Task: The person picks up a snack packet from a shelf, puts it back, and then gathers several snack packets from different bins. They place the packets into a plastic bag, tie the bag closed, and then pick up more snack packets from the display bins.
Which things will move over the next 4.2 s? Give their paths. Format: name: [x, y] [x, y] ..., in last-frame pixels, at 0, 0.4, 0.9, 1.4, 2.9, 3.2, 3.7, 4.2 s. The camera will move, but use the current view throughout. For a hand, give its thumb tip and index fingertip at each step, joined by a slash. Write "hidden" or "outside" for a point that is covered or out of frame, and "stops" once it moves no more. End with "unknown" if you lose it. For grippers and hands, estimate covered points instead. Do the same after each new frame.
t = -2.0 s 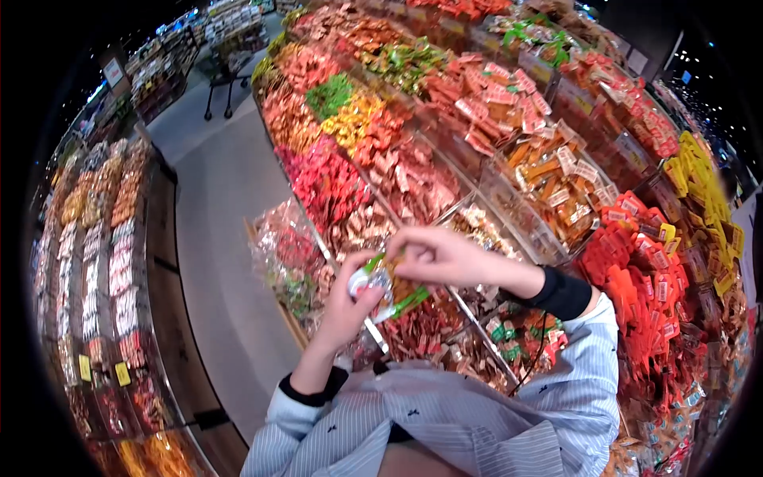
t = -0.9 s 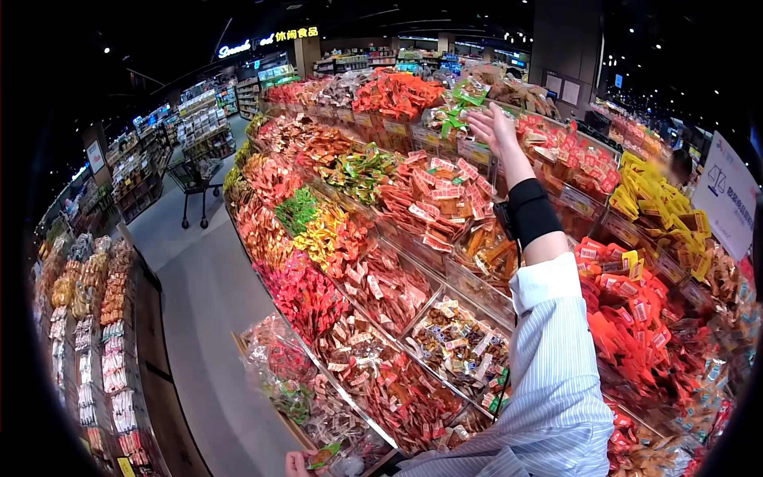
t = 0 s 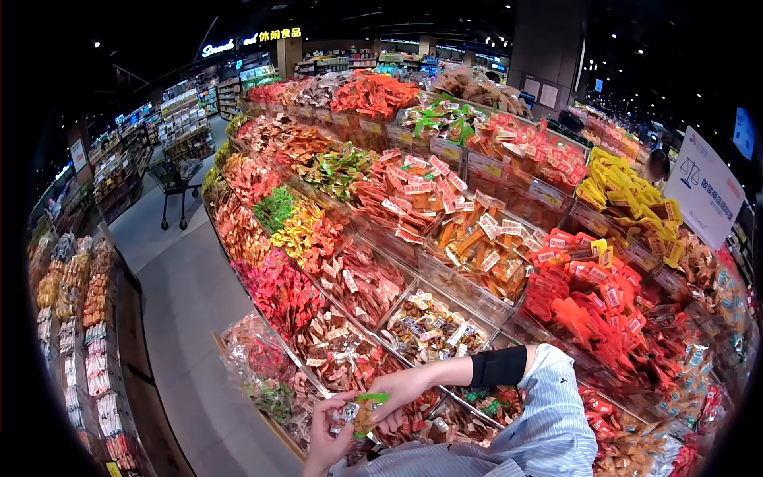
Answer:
green and white snack packet: [359, 413] [377, 250] hidden hidden hidden hidden hidden hidden
left hand: [355, 422]/[347, 405] [312, 423]/[287, 398] [305, 442]/[286, 428] [277, 446]/[263, 433] [185, 426]/[188, 421] [180, 375]/[183, 371] [230, 386]/[234, 388] [253, 401]/[261, 396]
right hand: [372, 415]/[376, 419] [394, 246]/[385, 260] [385, 195]/[372, 200] [412, 323]/[399, 325] [331, 448]/[328, 444] [282, 431]/[281, 428] [263, 429]/[262, 430] [269, 450]/[268, 449]

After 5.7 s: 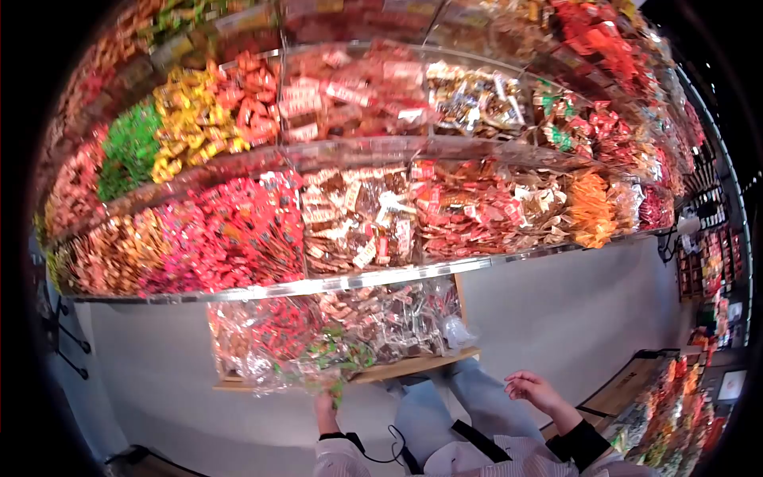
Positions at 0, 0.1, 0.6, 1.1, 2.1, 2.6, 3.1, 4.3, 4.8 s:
green and white snack packet: [333, 388] [332, 402] [416, 340] [549, 343] [608, 198] [556, 82] [556, 115] [582, 213] [520, 202]
green and white snack packet: hidden hidden hidden hidden [503, 407] [538, 315] [562, 266] [565, 300] [536, 336]
left hand: [327, 383]/[329, 382] [325, 390]/[326, 389] [400, 362]/[384, 341] [549, 359]/[524, 347] [517, 397]/[493, 388] [543, 306]/[519, 302] [568, 259]/[539, 253] [575, 296]/[539, 286] [546, 340]/[507, 340]
right hand: [515, 377]/[507, 377] [518, 369]/[508, 369] [552, 332]/[538, 330] [564, 323]/[554, 323] [624, 185]/[610, 164] [570, 81]/[556, 74] [569, 107]/[552, 99] [588, 187]/[573, 190] [526, 172]/[514, 177]

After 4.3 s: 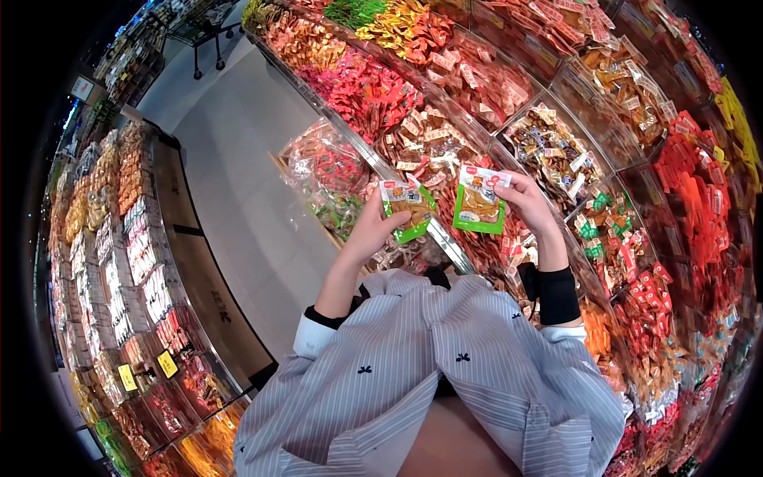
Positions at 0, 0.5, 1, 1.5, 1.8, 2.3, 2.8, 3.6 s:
green and white snack packet: [480, 199] [473, 182] outside hidden hidden hidden hidden hidden
green and white snack packet: [407, 209] [378, 209] [332, 236] [366, 202] [437, 184] outside hidden hidden
left hand: [411, 210]/[402, 180] [378, 219]/[366, 186] [334, 237]/[321, 221] [362, 209]/[360, 192] [421, 189]/[422, 179] [372, 219]/[374, 212] [368, 219]/[370, 212] [282, 260]/[291, 257]
right hand: [497, 185]/[489, 182] [494, 171]/[488, 171] outside [454, 100]/[441, 95] [451, 171]/[440, 168] unknown

